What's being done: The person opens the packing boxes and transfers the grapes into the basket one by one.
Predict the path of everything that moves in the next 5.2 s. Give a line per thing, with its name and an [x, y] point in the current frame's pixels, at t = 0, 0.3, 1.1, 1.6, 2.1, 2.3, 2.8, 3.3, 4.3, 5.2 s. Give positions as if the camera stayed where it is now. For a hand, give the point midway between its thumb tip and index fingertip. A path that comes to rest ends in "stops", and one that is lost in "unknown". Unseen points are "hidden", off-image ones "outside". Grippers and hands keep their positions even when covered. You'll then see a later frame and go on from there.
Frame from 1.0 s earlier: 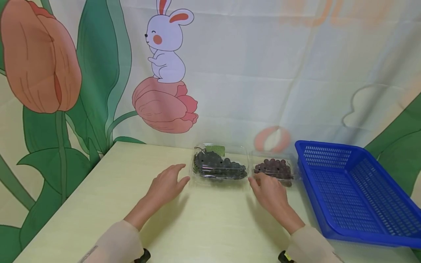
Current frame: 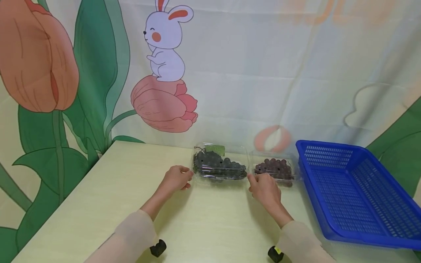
large clear clamshell box of black grapes: [220, 164] [220, 165] [220, 172] [219, 172] [218, 180] [216, 184] [217, 191] [218, 195] [220, 205] [223, 215]
left hand: [189, 167] [189, 169] [188, 177] [187, 177] [185, 182] [183, 186] [182, 193] [182, 197] [183, 207] [184, 217]
right hand: [240, 176] [239, 175] [239, 180] [238, 181] [239, 190] [238, 194] [239, 200] [240, 203] [245, 213] [250, 224]

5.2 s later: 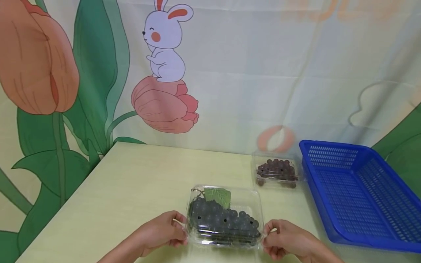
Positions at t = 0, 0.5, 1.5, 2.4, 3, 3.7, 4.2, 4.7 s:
large clear clamshell box of black grapes: [225, 218] [225, 224] stops
right hand: [253, 227] [255, 235] [255, 234] [254, 229] [246, 224] [227, 224] [212, 225] [200, 225]

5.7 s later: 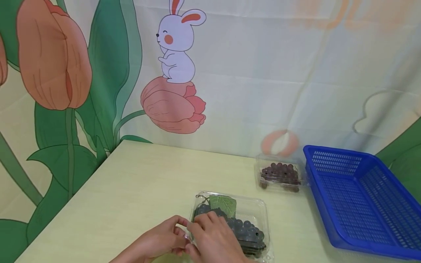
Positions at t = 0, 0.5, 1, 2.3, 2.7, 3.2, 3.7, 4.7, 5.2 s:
right hand: [185, 224] [184, 229] [185, 231] [184, 233] [186, 231] [186, 232] [186, 232] [189, 224] [201, 220]

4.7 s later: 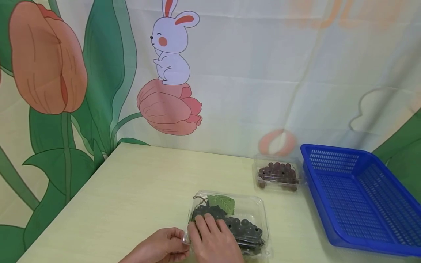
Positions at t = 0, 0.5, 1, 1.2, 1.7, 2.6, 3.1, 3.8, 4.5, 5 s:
left hand: [187, 231] [186, 231] [186, 232] [185, 231] [185, 231] [185, 230] [186, 230] [191, 231] [200, 234] [214, 240]
right hand: [187, 226] [198, 222] [206, 224] [208, 224] [211, 227] [229, 228] [239, 229] stops

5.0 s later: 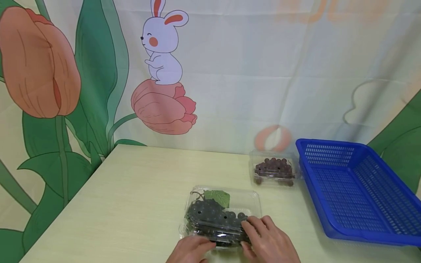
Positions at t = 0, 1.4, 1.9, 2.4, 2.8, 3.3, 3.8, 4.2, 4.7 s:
right hand: [234, 223] [237, 224] [229, 233] [231, 232] [242, 217] [247, 199] [248, 183] [244, 173] [241, 159]

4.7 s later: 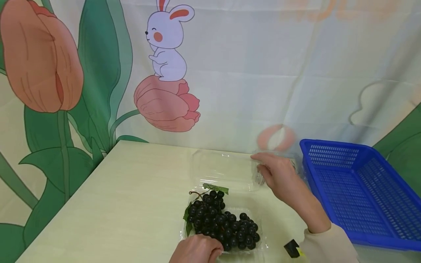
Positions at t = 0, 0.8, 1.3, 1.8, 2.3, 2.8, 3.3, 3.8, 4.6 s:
right hand: [245, 159] [242, 148] [242, 147] [242, 150] [238, 159] [236, 162] [235, 164] stops

